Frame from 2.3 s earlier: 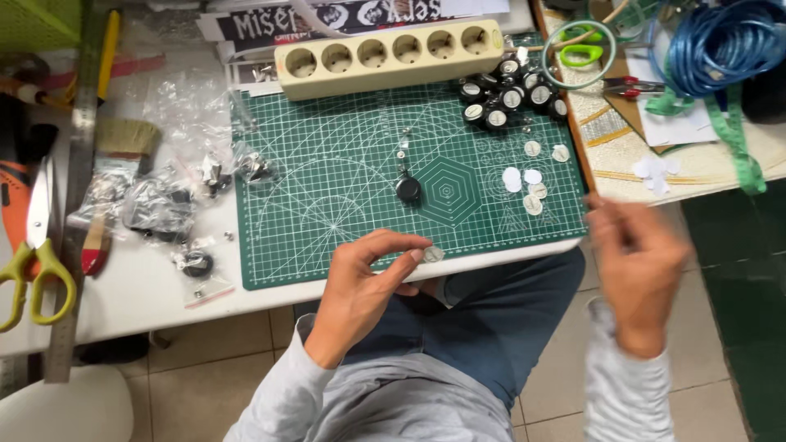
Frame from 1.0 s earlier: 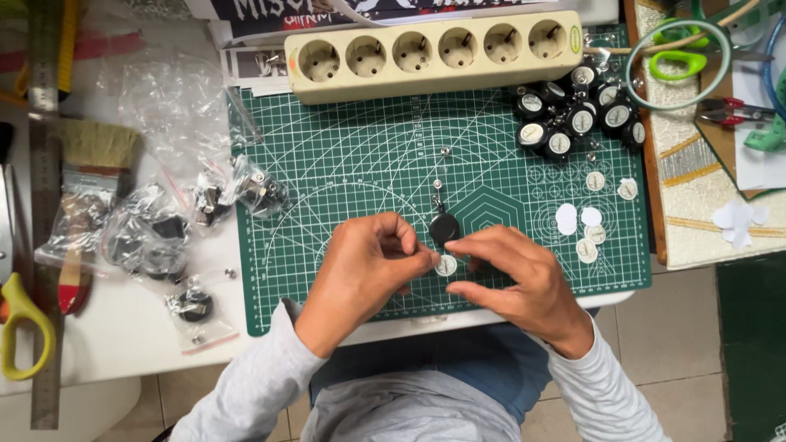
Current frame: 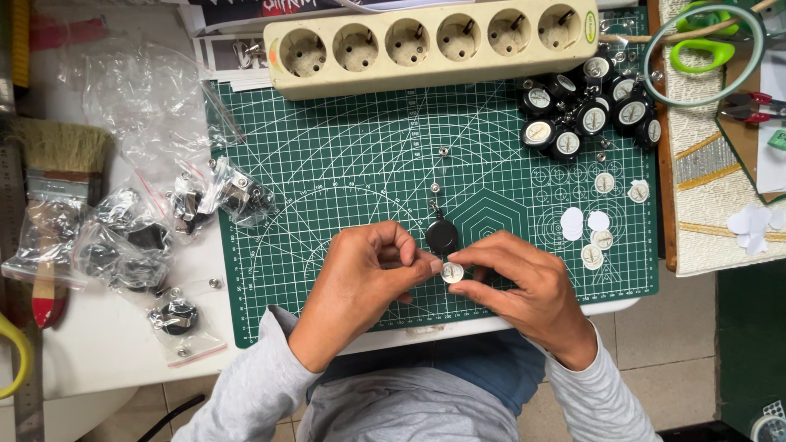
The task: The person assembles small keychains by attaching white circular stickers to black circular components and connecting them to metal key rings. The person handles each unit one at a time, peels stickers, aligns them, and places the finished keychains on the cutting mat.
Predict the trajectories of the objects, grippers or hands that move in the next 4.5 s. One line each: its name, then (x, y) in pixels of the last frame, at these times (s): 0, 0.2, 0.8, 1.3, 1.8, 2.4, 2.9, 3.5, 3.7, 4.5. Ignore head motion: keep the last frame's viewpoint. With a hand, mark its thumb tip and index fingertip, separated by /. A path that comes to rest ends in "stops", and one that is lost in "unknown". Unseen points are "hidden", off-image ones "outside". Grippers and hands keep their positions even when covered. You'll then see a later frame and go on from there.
white round sticker: (452, 271) (452, 270) (471, 242) (468, 233) (446, 240) (444, 241) (443, 241) (444, 243) (444, 243) (441, 235)
left hand: (434, 263)/(407, 271) (434, 261)/(406, 269) (436, 260)/(424, 217) (429, 255)/(424, 217) (429, 251)/(424, 218) (432, 249)/(424, 216) (432, 252)/(426, 216) (431, 253)/(428, 218) (431, 252)/(428, 219) (433, 242)/(430, 218)
right hand: (453, 292)/(454, 260) (456, 290)/(455, 259) (470, 259)/(479, 224) (464, 251)/(474, 214) (447, 258)/(452, 222) stops

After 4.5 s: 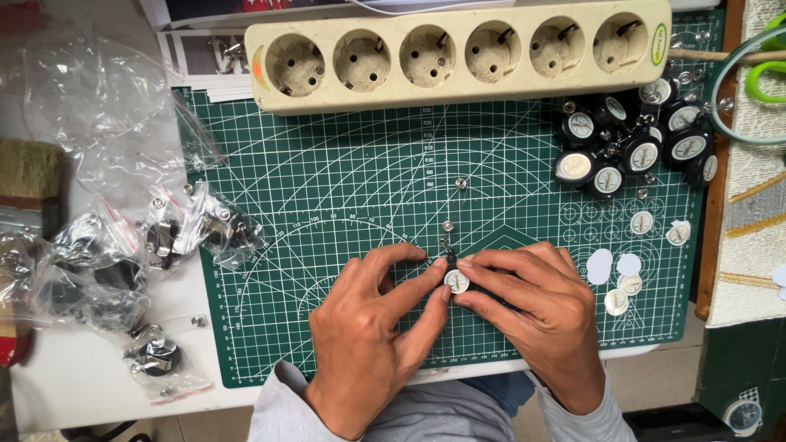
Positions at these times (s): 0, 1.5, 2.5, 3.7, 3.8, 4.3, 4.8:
white round sticker: (456, 281) (457, 283) (467, 322) stops
black round keychain reel: (454, 280) (454, 281) (467, 320) (463, 322) stops
left hand: (446, 293)/(445, 265) (445, 274)/(430, 270) (457, 312)/(439, 304) (455, 311)/(437, 305) (454, 312)/(439, 306) (451, 309)/(441, 301) (453, 326)/(447, 304)
right hand: (460, 300)/(467, 263) (461, 298)/(462, 286) (470, 337)/(477, 330) (467, 336)/(480, 333) (468, 337)/(478, 334) (471, 341)/(464, 333) (471, 336)/(475, 324)

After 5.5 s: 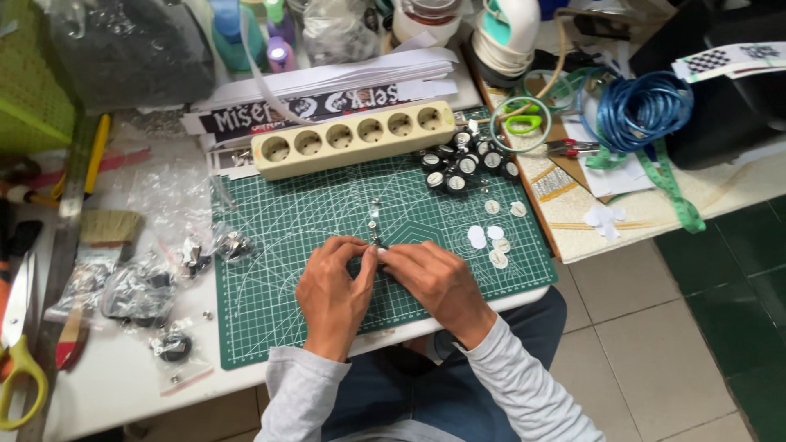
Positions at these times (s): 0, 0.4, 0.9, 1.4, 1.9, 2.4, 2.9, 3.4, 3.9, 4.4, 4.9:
white round sticker: (381, 260) (382, 260) (434, 201) (480, 149) stops
black round keychain reel: (379, 253) (382, 260) (466, 164) (480, 149) stops
left hand: (373, 249)/(367, 252) (371, 251)/(366, 252) (365, 249)/(363, 243) (371, 250)/(366, 245) (373, 248)/(368, 242) (375, 285)/(374, 279) (338, 302)/(351, 302) (352, 307)/(345, 308) (392, 295)/(358, 227) (346, 285)/(361, 239) (350, 282)/(350, 255)
right hand: (391, 271)/(389, 253) (381, 280)/(383, 235) (463, 175)/(458, 158) (478, 165)/(482, 139) (431, 249)/(427, 227) (388, 263)/(387, 253) (386, 265)/(386, 255) (382, 270)/(382, 259) (423, 283)/(486, 191) (516, 154)/(509, 128) (481, 160)/(487, 133)

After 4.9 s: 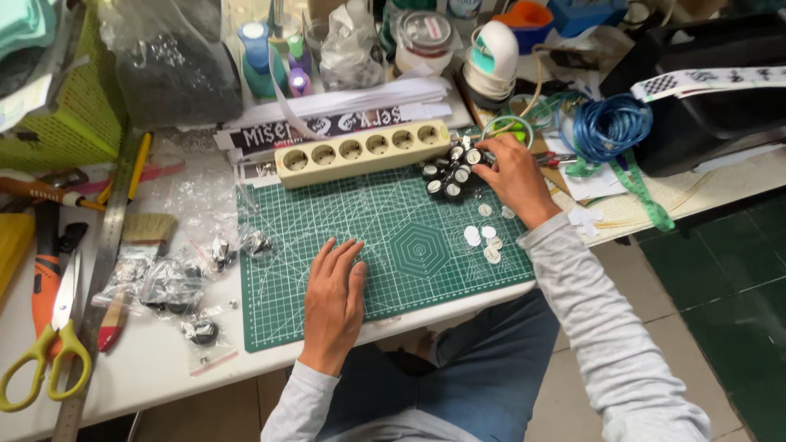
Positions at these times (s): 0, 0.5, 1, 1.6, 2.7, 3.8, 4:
white round sticker: (473, 156) (457, 169) (452, 173) (456, 169) (513, 89) (513, 107) (506, 108)
black round keychain reel: (473, 156) (456, 167) (453, 172) (456, 169) (514, 89) (513, 107) (506, 108)
left hand: (360, 265)/(359, 243) (454, 165)/(447, 141) (453, 176)/(452, 144) (440, 175)/(441, 150) (367, 194)/(354, 168) (368, 198)/(358, 176) (369, 198)/(358, 175)
right hand: (473, 168)/(477, 145) (465, 184)/(463, 146) (470, 173)/(460, 157) (461, 193)/(457, 158) (502, 111)/(520, 78) (501, 127)/(520, 97) (499, 128)/(517, 96)

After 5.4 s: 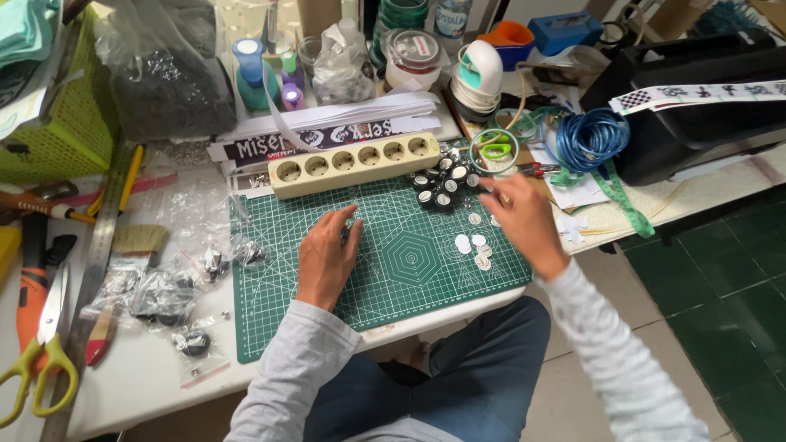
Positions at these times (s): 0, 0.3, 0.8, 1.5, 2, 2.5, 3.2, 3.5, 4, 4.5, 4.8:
black round keychain reel: (250, 254) (250, 254) (250, 254) (246, 265) (356, 278) (350, 301) (366, 341) (391, 337) (378, 296) (377, 297) (382, 309)
small clear plastic bag: (248, 252) (248, 252) (248, 252) (249, 265) (351, 275) (300, 296) (131, 254) stops
left hand: (362, 221)/(355, 203) (396, 380)/(416, 355) (379, 385)/(358, 389) (222, 269)/(227, 253) (331, 274)/(347, 277) (260, 273)/(290, 270) (354, 297)/(375, 283) (377, 299)/(402, 321) (355, 285)/(375, 273) (363, 299)/(372, 280) (361, 295)/(373, 286)
right hand: (481, 202)/(481, 183) (447, 377)/(447, 356) (433, 320)/(440, 314) (371, 272)/(370, 259) (366, 291)/(374, 270) (400, 268)/(395, 263) (393, 289)/(390, 283) (411, 267)/(407, 261) (388, 297)/(383, 274) (382, 304)/(379, 283) (382, 316)/(381, 281)

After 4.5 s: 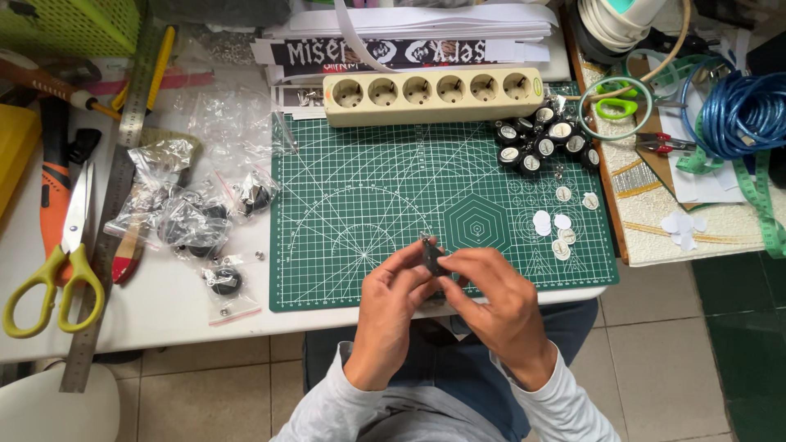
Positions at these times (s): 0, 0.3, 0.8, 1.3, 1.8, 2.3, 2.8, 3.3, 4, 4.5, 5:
black round keychain reel: (434, 258) (436, 273) (450, 280) (441, 220) (439, 221) (437, 226) stops
left hand: (421, 266)/(433, 241) (420, 262)/(433, 249) (443, 250)/(442, 257) (417, 212)/(417, 193) (427, 225)/(419, 192) (427, 223)/(422, 197) (425, 223)/(422, 199) (426, 223)/(422, 198) (427, 226)/(422, 198) (428, 227)/(425, 200) (430, 229)/(425, 204)
right hand: (445, 281)/(447, 259) (442, 293)/(448, 253) (453, 301)/(456, 261) (443, 233)/(448, 203) (444, 233)/(449, 196) (444, 236)/(448, 203) (442, 240)/(446, 206) (443, 241)/(446, 207) (442, 243)/(447, 205) (444, 233)/(449, 202) (444, 231)/(451, 201)

